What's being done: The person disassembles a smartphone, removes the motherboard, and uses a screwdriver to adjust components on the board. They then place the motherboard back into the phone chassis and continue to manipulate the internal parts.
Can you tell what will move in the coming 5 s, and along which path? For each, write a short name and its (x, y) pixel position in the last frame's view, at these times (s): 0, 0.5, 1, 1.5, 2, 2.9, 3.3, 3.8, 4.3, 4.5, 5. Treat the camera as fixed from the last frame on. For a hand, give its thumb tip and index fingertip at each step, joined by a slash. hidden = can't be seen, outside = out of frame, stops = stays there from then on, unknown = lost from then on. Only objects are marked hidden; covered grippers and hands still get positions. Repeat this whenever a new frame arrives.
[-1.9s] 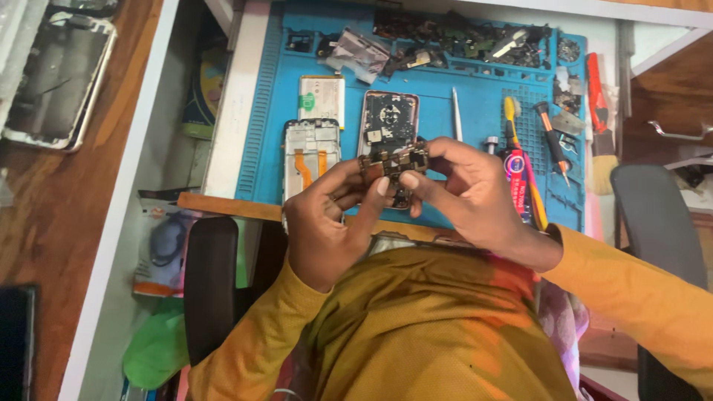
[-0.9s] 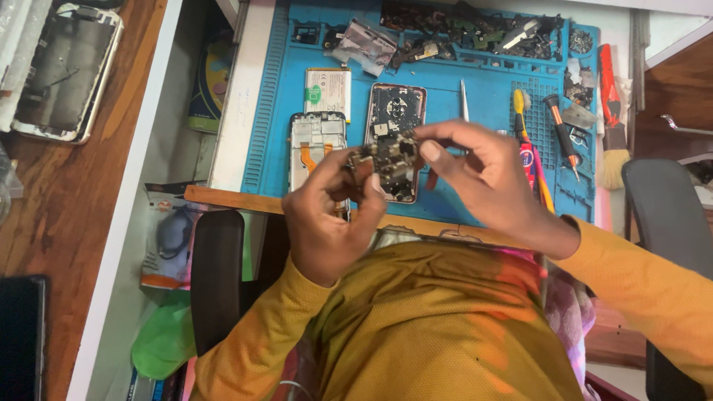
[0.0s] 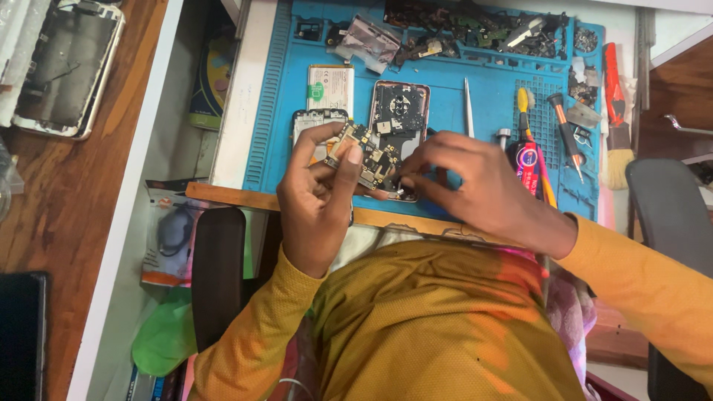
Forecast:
phone motherboard: (365, 157) (376, 167) (388, 170) stops
small black camera module: (401, 182) (416, 151) (406, 157) stops
left hand: (356, 152)/(351, 129) (378, 162)/(382, 126) (414, 191)/(397, 129) (416, 195)/(401, 134) (416, 192)/(400, 131) (418, 192)/(404, 132) (420, 195)/(405, 132) (429, 202)/(387, 116) (422, 197)/(401, 137) (413, 194)/(400, 138) (417, 191)/(396, 132)
right hand: (413, 184)/(409, 171) (427, 157)/(419, 139) (417, 171)/(405, 152) (416, 173)/(403, 159) (414, 173)/(401, 158) (417, 174)/(404, 161) (417, 173)/(404, 160) (416, 176)/(413, 168) (415, 174)/(409, 170) stops

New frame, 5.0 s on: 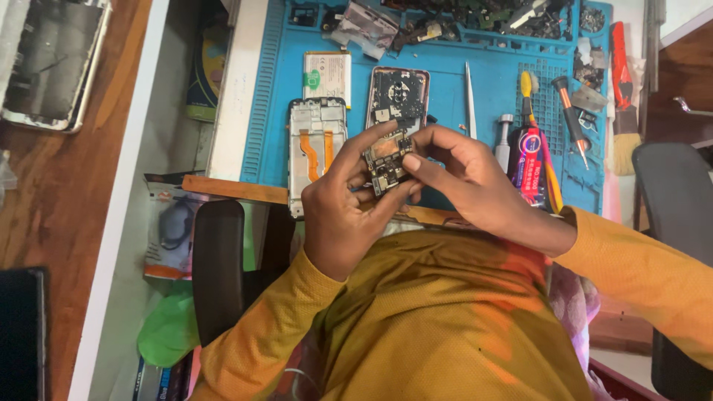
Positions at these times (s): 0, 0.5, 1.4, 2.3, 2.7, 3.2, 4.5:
phone motherboard: (389, 160) (392, 155) (405, 147) (383, 154) (333, 153) (327, 151) (398, 167)
left hand: (415, 182)/(391, 120) (405, 176)/(391, 117) (398, 174)/(388, 126) (365, 146)/(392, 115) (309, 128)/(332, 90) (300, 130)/(325, 91) (404, 198)/(388, 111)
right hand: (412, 162)/(404, 161) (411, 158)/(402, 162) (422, 152)/(418, 151) (416, 162)/(405, 138) (417, 193)/(400, 181) (405, 183)/(401, 170) (417, 166)/(407, 148)

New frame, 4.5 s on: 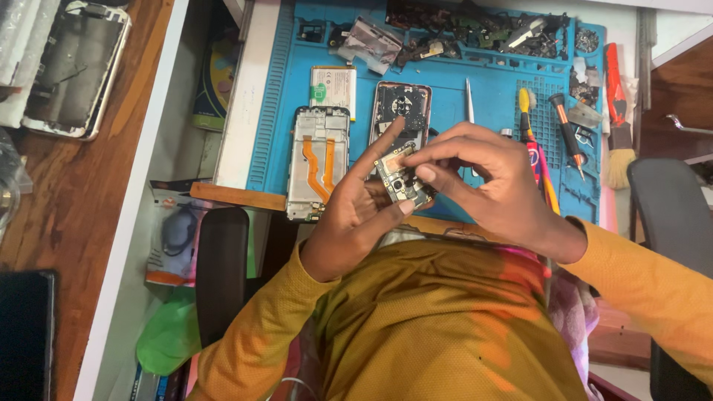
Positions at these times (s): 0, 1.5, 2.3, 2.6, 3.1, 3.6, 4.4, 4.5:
left hand: (409, 206)/(395, 125) (410, 203)/(397, 128) (404, 209)/(406, 145) (406, 210)/(406, 143) (407, 207)/(406, 138) (407, 217)/(406, 147) (402, 211)/(397, 135) (403, 210)/(396, 136)
right hand: (421, 177)/(412, 160) (418, 185)/(412, 170) (428, 206)/(405, 181) (422, 196)/(403, 176) (415, 195)/(400, 180) (415, 216)/(397, 183) (409, 197)/(402, 178) (408, 197)/(401, 179)

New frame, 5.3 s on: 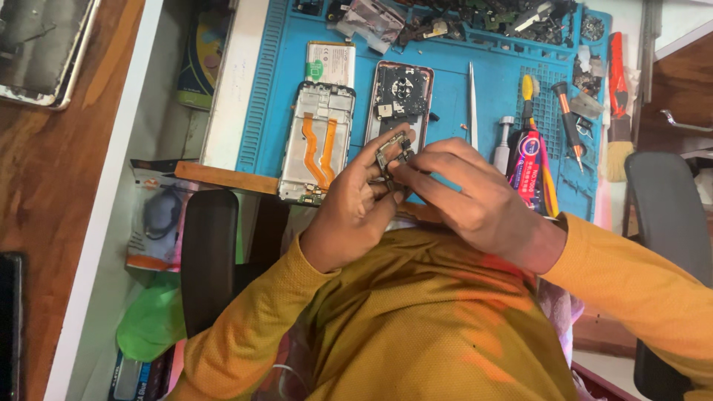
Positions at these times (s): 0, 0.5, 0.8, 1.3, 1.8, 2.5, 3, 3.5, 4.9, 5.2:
phone motherboard: (393, 159) (394, 155) (394, 158) (396, 152) (376, 136) (377, 137) (385, 145) (401, 155) stops
left hand: (398, 201)/(404, 127) (407, 181)/(411, 118) (400, 174)/(401, 117) (395, 169)/(395, 123) (383, 156)/(371, 108) (390, 161)/(372, 109) (396, 168)/(385, 112) (412, 182)/(406, 120) (410, 176)/(412, 142) (410, 175)/(412, 145)
right hand: (408, 211)/(399, 168) (418, 171)/(410, 148) (426, 146)/(420, 110) (419, 164)/(413, 128) (422, 174)/(420, 160) (429, 153)/(423, 130) (441, 143)/(432, 123) (429, 157)/(422, 139) (424, 163)/(423, 147) (418, 166)/(421, 147)

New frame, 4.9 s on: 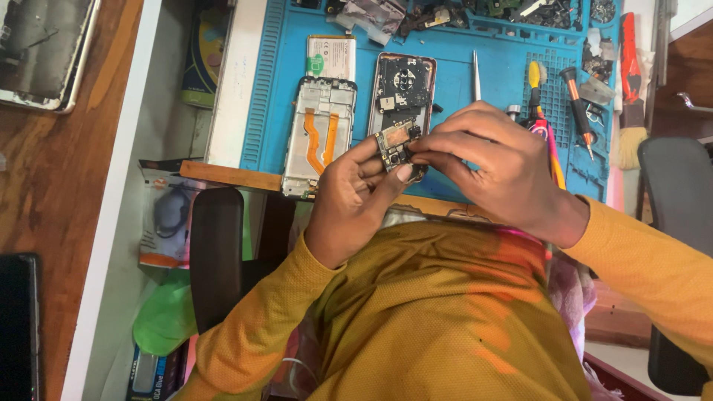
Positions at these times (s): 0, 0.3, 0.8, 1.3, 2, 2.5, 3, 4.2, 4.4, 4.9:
right hand: (423, 157)/(422, 142) (417, 161)/(419, 141) (415, 163)/(420, 141) (420, 163)/(422, 142) (428, 162)/(417, 143) (420, 156)/(421, 140) (430, 156)/(421, 143) (429, 158)/(417, 145) (432, 147)/(422, 123) (425, 163)/(421, 158)

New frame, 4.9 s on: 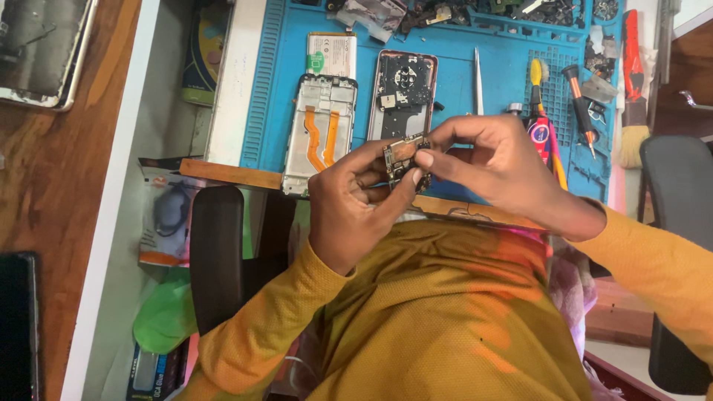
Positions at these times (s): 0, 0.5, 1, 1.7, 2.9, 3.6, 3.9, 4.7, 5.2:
phone motherboard: (407, 159) (409, 157) (402, 153) (418, 161) (423, 164) (428, 157) (425, 160) (421, 166) (412, 160)
left hand: (416, 176)/(410, 142) (416, 182)/(411, 132) (412, 175)/(404, 133) (419, 179)/(417, 133) (425, 182)/(422, 137) (411, 175)/(416, 138) (408, 176)/(415, 141) (410, 180)/(414, 157) (406, 168)/(412, 159)

